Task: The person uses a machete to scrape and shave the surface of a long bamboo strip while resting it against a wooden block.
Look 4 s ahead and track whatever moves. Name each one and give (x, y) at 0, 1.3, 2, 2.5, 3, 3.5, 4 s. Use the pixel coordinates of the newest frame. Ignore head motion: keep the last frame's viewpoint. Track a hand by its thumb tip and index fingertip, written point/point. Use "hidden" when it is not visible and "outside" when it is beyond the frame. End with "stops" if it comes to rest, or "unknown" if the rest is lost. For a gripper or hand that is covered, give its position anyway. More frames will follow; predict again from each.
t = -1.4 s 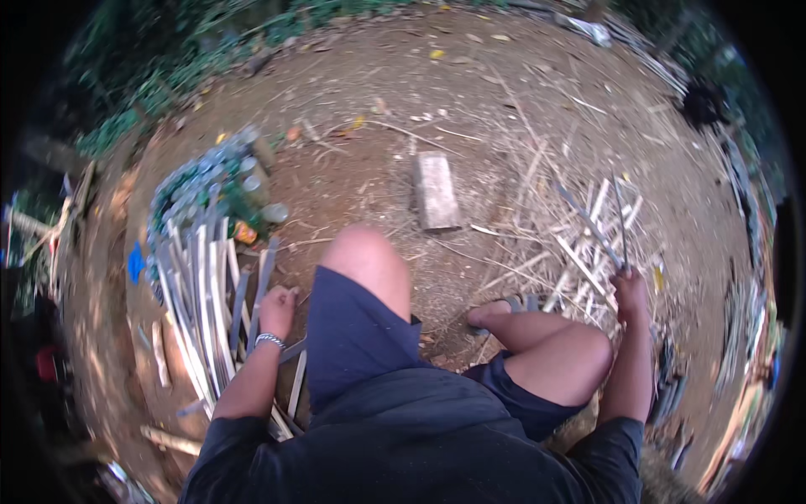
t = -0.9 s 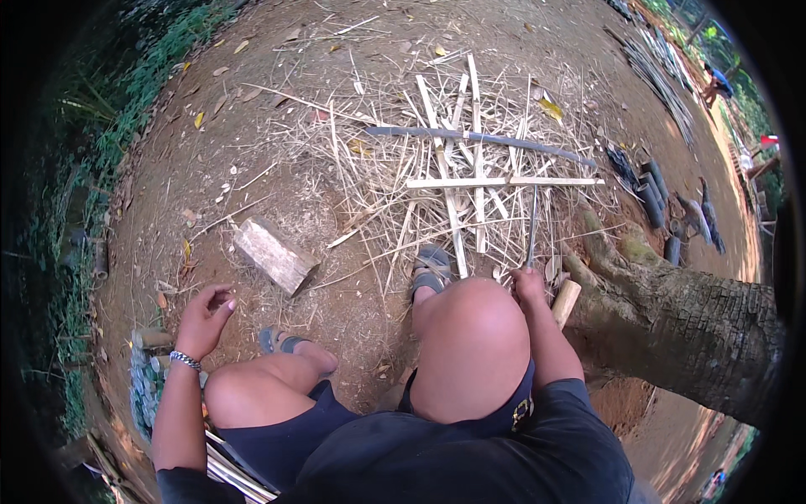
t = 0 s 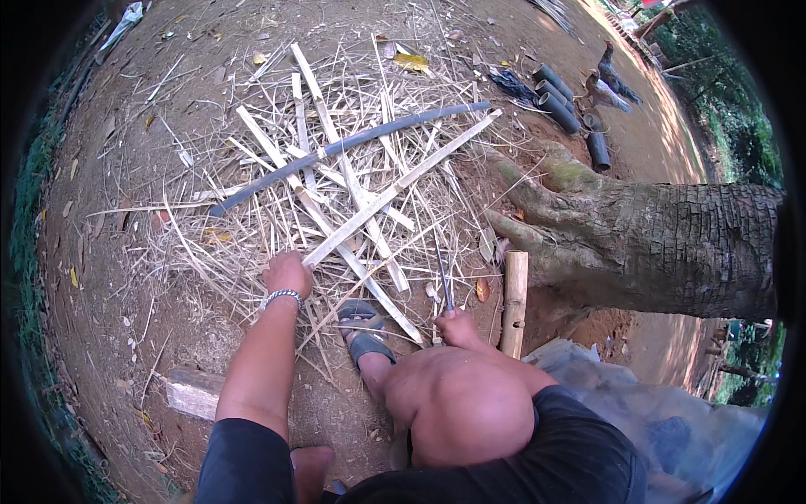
machete with a red handle: (445, 277) (507, 265) (255, 416) (215, 453) (237, 471) outside outside
right hand: (434, 320)/(444, 321) (478, 306)/(485, 310) (330, 447)/(337, 419) (270, 478)/(267, 461) (286, 492)/(272, 468) outside outside

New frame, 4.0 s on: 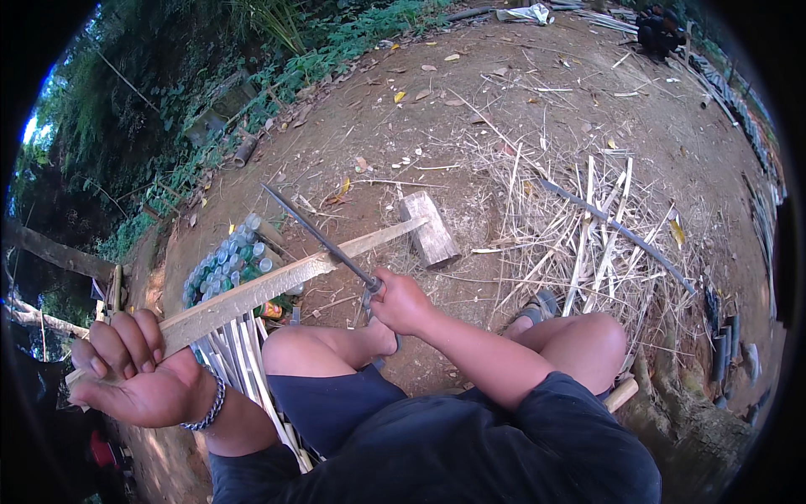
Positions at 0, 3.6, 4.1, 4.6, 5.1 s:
machete with a red handle: (336, 252) (440, 232) (419, 234) (342, 247) (334, 251)
long bamboo strip: (264, 287) hidden (275, 227) (275, 258) (274, 256)
right hand: (376, 297)/(377, 282) (448, 262)/(452, 263) (420, 269)/(426, 266) (376, 295)/(377, 281) (375, 300)/(376, 287)

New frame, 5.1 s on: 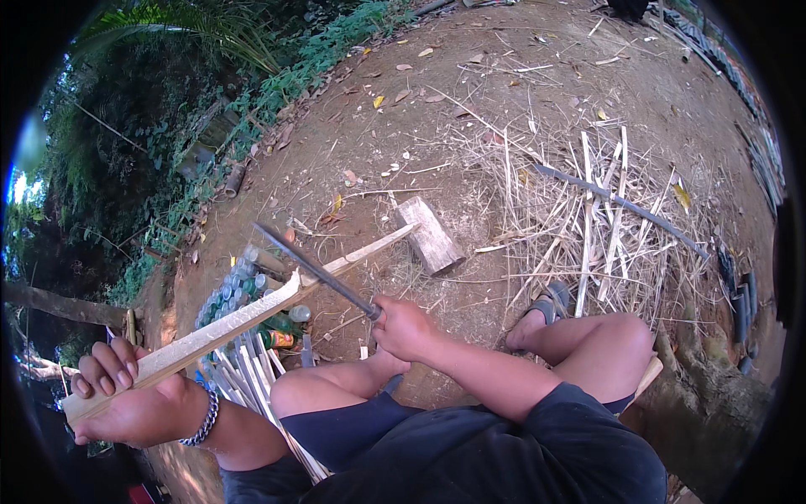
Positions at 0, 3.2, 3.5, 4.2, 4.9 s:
machete with a red handle: (331, 281) (405, 247) (443, 247) (374, 248) (395, 233)
long bamboo strip: (259, 310) hidden hidden (275, 268) (281, 264)
right hand: (380, 326)/(379, 311) (440, 272)/(442, 270) (449, 275)/(453, 275) (408, 291)/(411, 284) (418, 275)/(419, 268)

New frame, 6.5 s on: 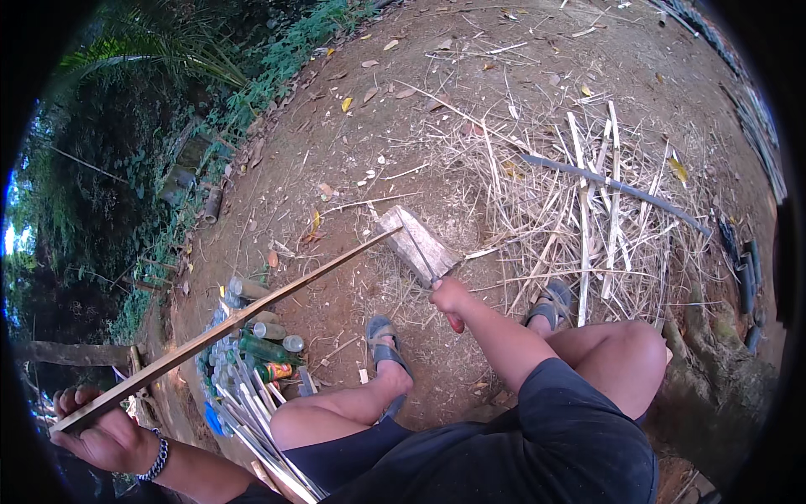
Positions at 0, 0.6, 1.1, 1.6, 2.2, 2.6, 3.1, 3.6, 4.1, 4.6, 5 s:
machete with a red handle: (423, 258) (300, 287) (400, 254) (381, 254) (428, 251) (417, 262) (300, 287) (356, 265) (331, 271) (334, 271) (354, 261)
long bamboo strip: (237, 319) (238, 339) (236, 339) (242, 325) (241, 316) (227, 317) (226, 347) (228, 339) (233, 317) (238, 322) (242, 320)
right hand: (430, 297)/(439, 293) (362, 322)/(363, 312) (407, 293)/(410, 289) (415, 287)/(419, 281) (440, 281)/(447, 279) (414, 300)/(418, 299) (353, 332)/(353, 319) (385, 307)/(386, 300) (368, 311)/(368, 300) (381, 308)/(382, 300) (399, 288)/(404, 282)

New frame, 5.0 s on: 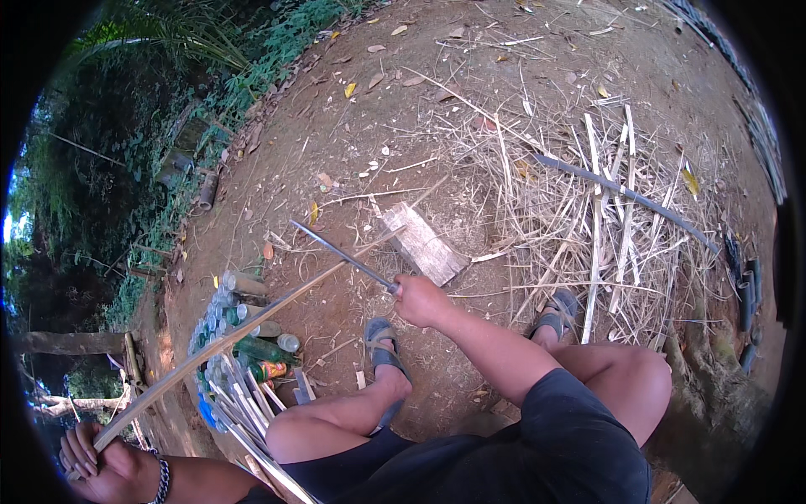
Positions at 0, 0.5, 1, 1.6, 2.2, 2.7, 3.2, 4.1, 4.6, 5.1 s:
machete with a red handle: (356, 263) (433, 254) (459, 268) (584, 220) (507, 167) (520, 217) (477, 258) (265, 354) (309, 340) (356, 315)
long bamboo strip: (234, 335) (225, 334) (237, 348) (388, 269) (339, 351) (125, 473) (181, 438) (218, 492) (240, 499) (245, 482)
right hand: (405, 294)/(410, 288) (444, 287)/(449, 285) (431, 283)/(431, 284) (529, 216)/(533, 216) (349, 301)/(388, 263) (421, 334)/(448, 300) (460, 330)/(474, 309) (342, 409)/(345, 378) (380, 378)/(382, 366) (391, 366)/(394, 355)

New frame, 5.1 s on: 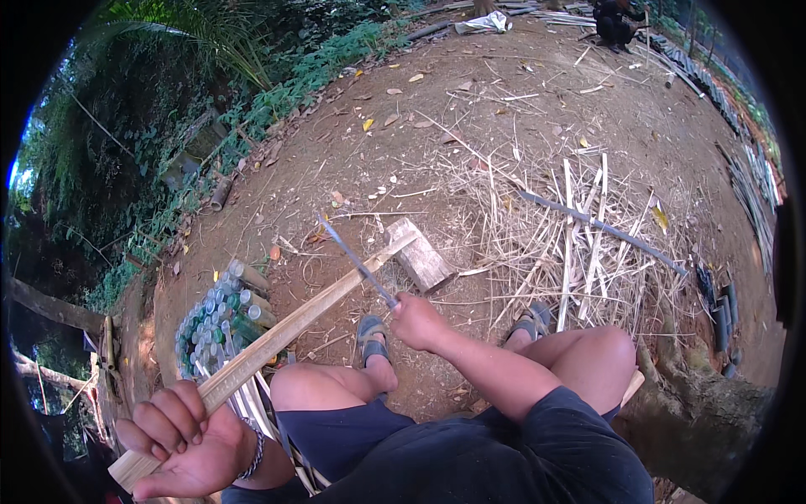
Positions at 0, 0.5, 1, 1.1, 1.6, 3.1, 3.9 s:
machete with a red handle: (369, 275) (312, 315) (423, 251) (386, 254) (442, 248) (320, 299) (303, 326)
long bamboo strip: (283, 331) (282, 308) (289, 276) (285, 279) (295, 266) (272, 339) (282, 331)
left hand: (137, 489)/(156, 439) (112, 466)/(138, 423) (67, 400)/(113, 377) (66, 380)/(107, 373) (62, 369)/(103, 362) (144, 487)/(164, 437) (146, 487)/(164, 440)
right hand: (392, 320)/(394, 313) (385, 313)/(389, 304) (430, 270)/(434, 270) (415, 273)/(418, 271) (439, 280)/(444, 280) (370, 346)/(373, 337) (374, 348)/(371, 334)

